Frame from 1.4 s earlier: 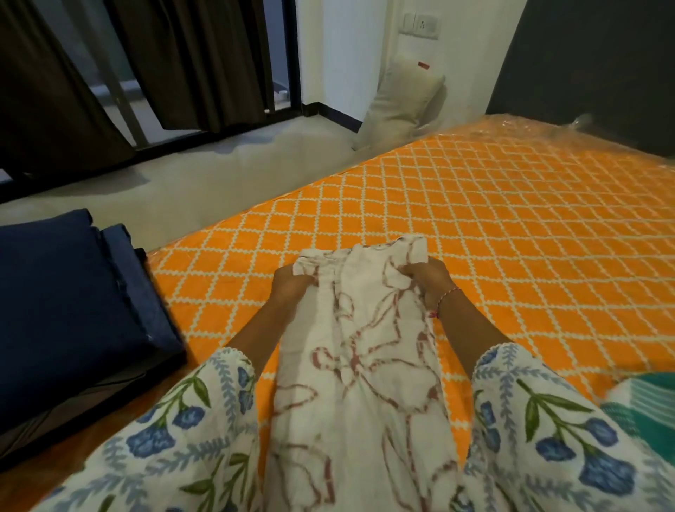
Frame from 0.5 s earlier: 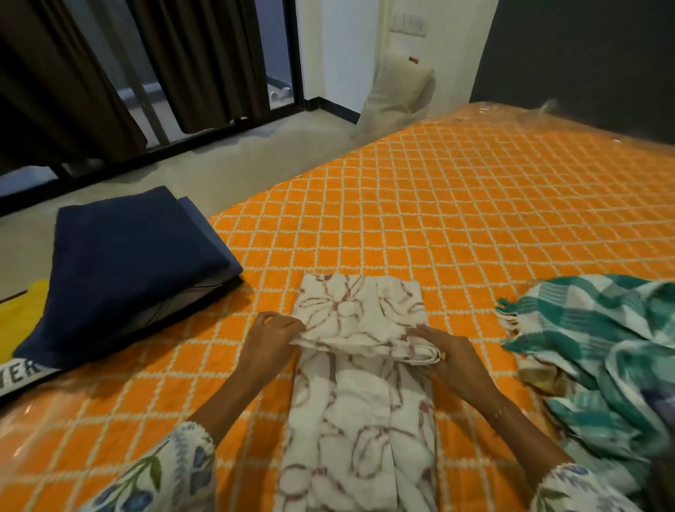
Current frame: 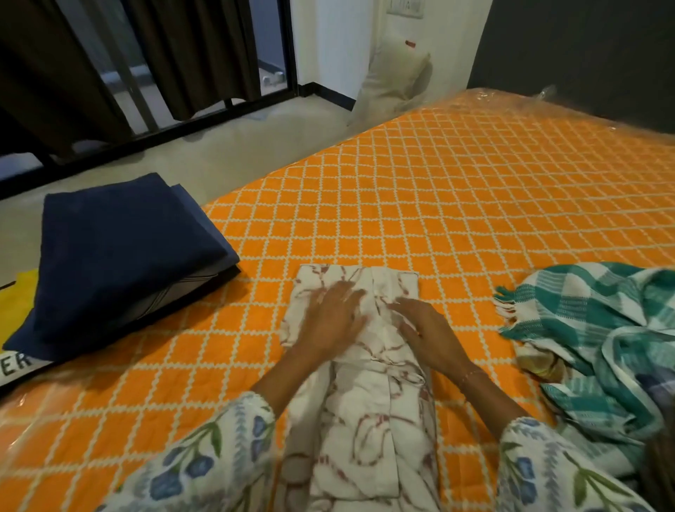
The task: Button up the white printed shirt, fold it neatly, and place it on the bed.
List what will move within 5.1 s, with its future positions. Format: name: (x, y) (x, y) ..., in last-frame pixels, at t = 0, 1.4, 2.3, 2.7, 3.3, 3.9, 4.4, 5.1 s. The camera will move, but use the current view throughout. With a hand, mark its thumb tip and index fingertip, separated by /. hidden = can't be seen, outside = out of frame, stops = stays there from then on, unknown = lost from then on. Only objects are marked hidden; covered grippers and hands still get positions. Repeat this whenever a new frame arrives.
white printed shirt: (361, 396) (356, 405) (361, 466) (361, 478) (386, 381) (383, 391) (381, 376) (392, 387)
left hand: (371, 310)/(361, 292) (314, 320)/(287, 315) (266, 426)/(308, 379) outside/(328, 467) (334, 339)/(338, 348) (317, 375)/(306, 360) (447, 415)/(414, 389) (339, 379)/(310, 361)
right hand: (393, 321)/(389, 312) (359, 349)/(363, 312) (415, 440)/(392, 394) outside/(360, 475) (424, 343)/(405, 348) (454, 394)/(437, 408) (453, 335)/(452, 372) (418, 362)/(448, 341)

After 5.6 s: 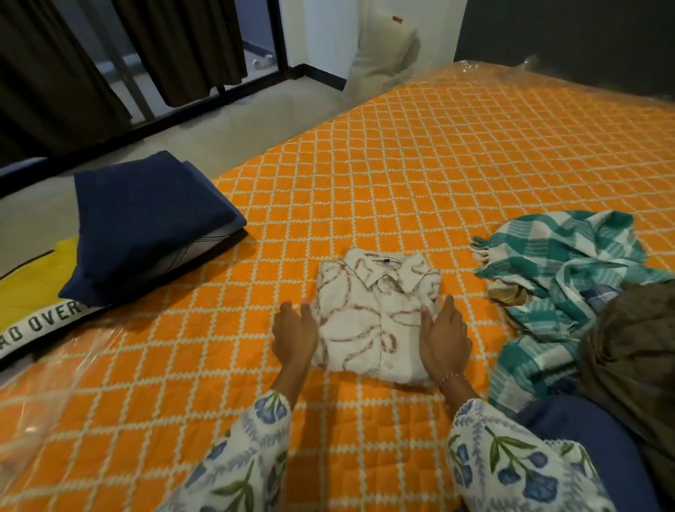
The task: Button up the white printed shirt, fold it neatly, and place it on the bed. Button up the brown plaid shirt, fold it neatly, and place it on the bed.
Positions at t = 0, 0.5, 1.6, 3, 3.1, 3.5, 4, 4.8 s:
white printed shirt: (374, 319) (353, 332) outside hidden hidden hidden hidden hidden
brown plaid shirt: (633, 364) (633, 364) (633, 364) (633, 364) (633, 364) outside (637, 280) (391, 218)
left hand: (303, 302)/(285, 302) (321, 302)/(315, 301) outside (439, 282)/(414, 239) (511, 288)/(486, 235) outside/(629, 320) (563, 183)/(577, 170) (370, 68)/(342, 100)
right hand: (425, 308)/(451, 300) (407, 303)/(407, 286) (109, 379)/(119, 337) (501, 293)/(526, 246) (557, 309)/(615, 268) outside (577, 172)/(622, 117) (450, 59)/(462, 67)

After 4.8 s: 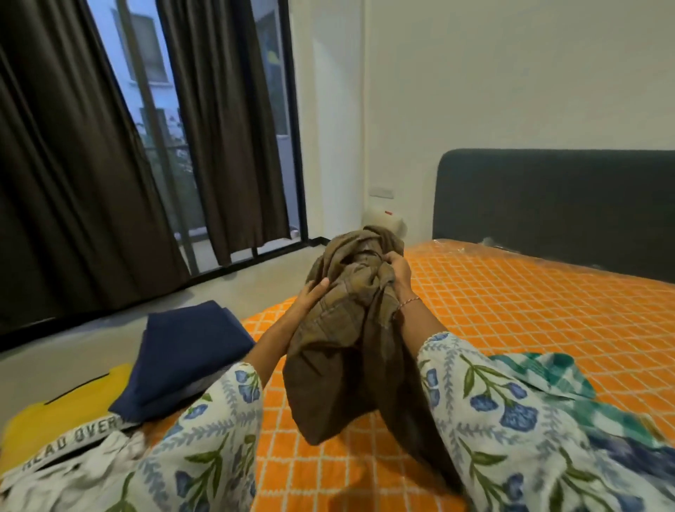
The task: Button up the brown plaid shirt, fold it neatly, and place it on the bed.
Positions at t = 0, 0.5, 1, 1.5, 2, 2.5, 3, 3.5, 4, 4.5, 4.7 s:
brown plaid shirt: (353, 343) (326, 350) (349, 371) (347, 352) (343, 354) (364, 367) (358, 364) (366, 373) (338, 349) (363, 330) (380, 322)
left hand: (336, 272)/(328, 280) (295, 285)/(305, 279) (363, 268)/(348, 251) (313, 268)/(329, 257) (294, 270)/(307, 258) (397, 296)/(344, 216) (359, 245)/(343, 238) (376, 277)/(354, 253) (332, 206)/(340, 214) (308, 203)/(315, 204) (314, 194)/(314, 201)
right hand: (383, 262)/(385, 268) (354, 236)/(352, 247) (357, 222)/(359, 240) (387, 226)/(380, 221) (397, 243)/(381, 242) (379, 222)/(370, 224) (371, 275)/(377, 279) (364, 240)/(360, 238) (349, 242)/(351, 215) (434, 206)/(421, 198) (416, 207)/(415, 212)

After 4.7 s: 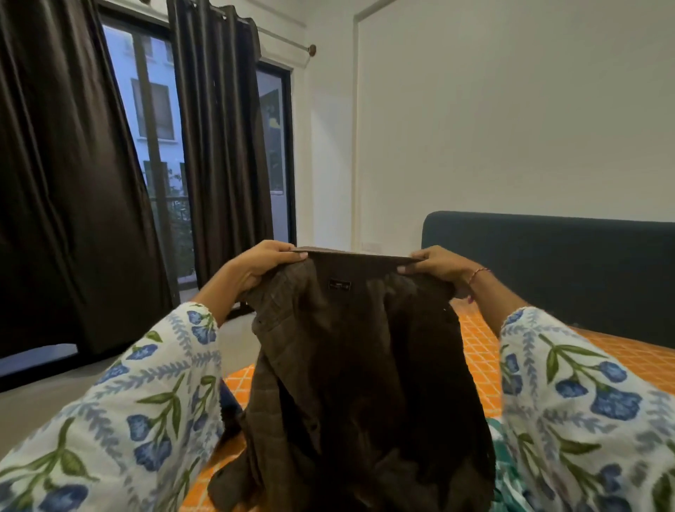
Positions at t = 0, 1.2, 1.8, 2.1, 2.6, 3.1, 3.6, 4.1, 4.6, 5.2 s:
brown plaid shirt: (364, 385) (360, 412) (354, 405) (353, 408) (347, 426) (352, 405) (350, 410) (340, 388) (343, 391) (323, 342)
left hand: (305, 258)/(306, 264) (303, 283)/(299, 281) (300, 276)/(281, 287) (311, 285)/(295, 285) (310, 306)/(298, 296) (297, 279)/(290, 291) (279, 287)/(272, 294) (261, 255)/(265, 254) (246, 275)/(249, 286) (272, 193)/(273, 189)
right hand: (399, 272)/(398, 276) (405, 293)/(398, 296) (390, 292)/(393, 291) (396, 291)/(397, 293) (387, 303)/(385, 303) (397, 274)/(392, 278) (414, 280)/(408, 284) (381, 277)/(380, 275) (378, 263)/(384, 275) (365, 192)/(362, 191)

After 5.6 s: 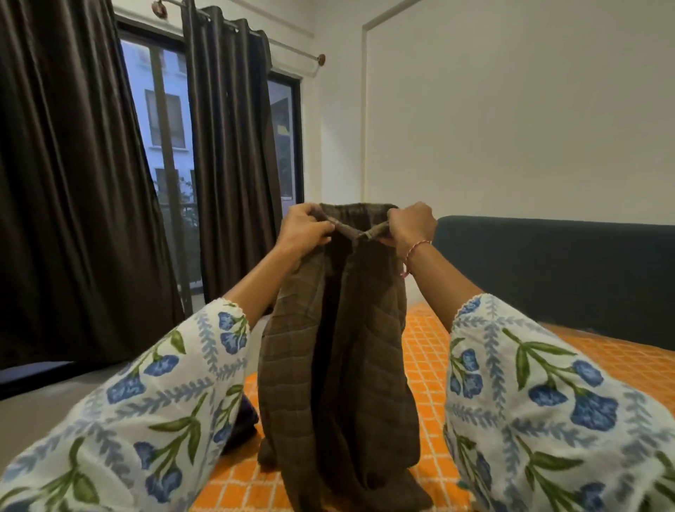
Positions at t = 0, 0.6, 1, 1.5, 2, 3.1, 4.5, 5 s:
brown plaid shirt: (340, 359) (342, 401) (340, 410) (348, 481) (335, 507) outside outside outside
left hand: (331, 224)/(329, 215) (356, 294)/(341, 269) (344, 283)/(342, 274) (320, 376)/(309, 353) (336, 506)/(324, 476) outside (325, 503)/outside (324, 505)/(319, 508)
right hand: (389, 213)/(390, 216) (366, 254)/(368, 252) (374, 307)/(355, 316) (373, 404)/(383, 395) outside/(356, 470) (371, 465)/(376, 484) outside (343, 505)/outside

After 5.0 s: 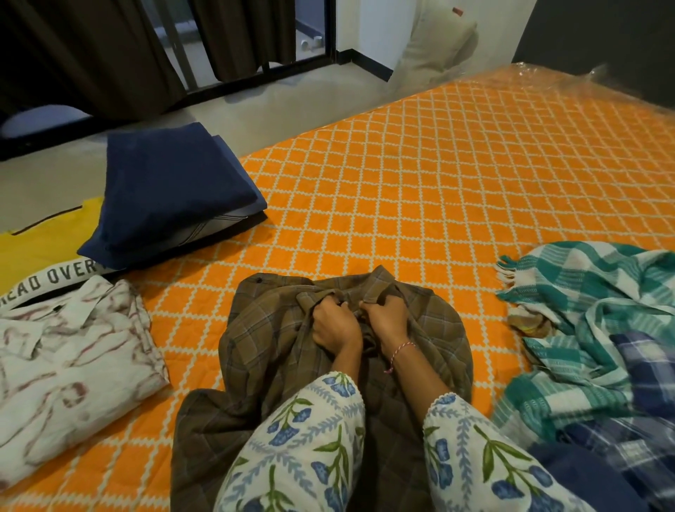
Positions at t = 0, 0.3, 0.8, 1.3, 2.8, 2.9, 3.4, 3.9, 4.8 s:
brown plaid shirt: (337, 385) (342, 394) (336, 412) (337, 414) (336, 407) (336, 406) (337, 410) (339, 408) (343, 409)
left hand: (342, 302)/(336, 302) (344, 306)/(344, 309) (338, 310)/(341, 305) (359, 319)/(363, 317) (362, 333)/(359, 330) (359, 336)/(360, 330) (355, 316)/(365, 324) (341, 298)/(342, 313) (355, 328)/(353, 327)
right hand: (363, 304)/(363, 314) (365, 305)/(364, 315) (356, 308)/(359, 315) (374, 313)/(369, 311) (362, 328)/(364, 335) (365, 328)/(364, 331) (369, 317)/(367, 324) (374, 310)/(373, 310) (372, 321)/(367, 320)

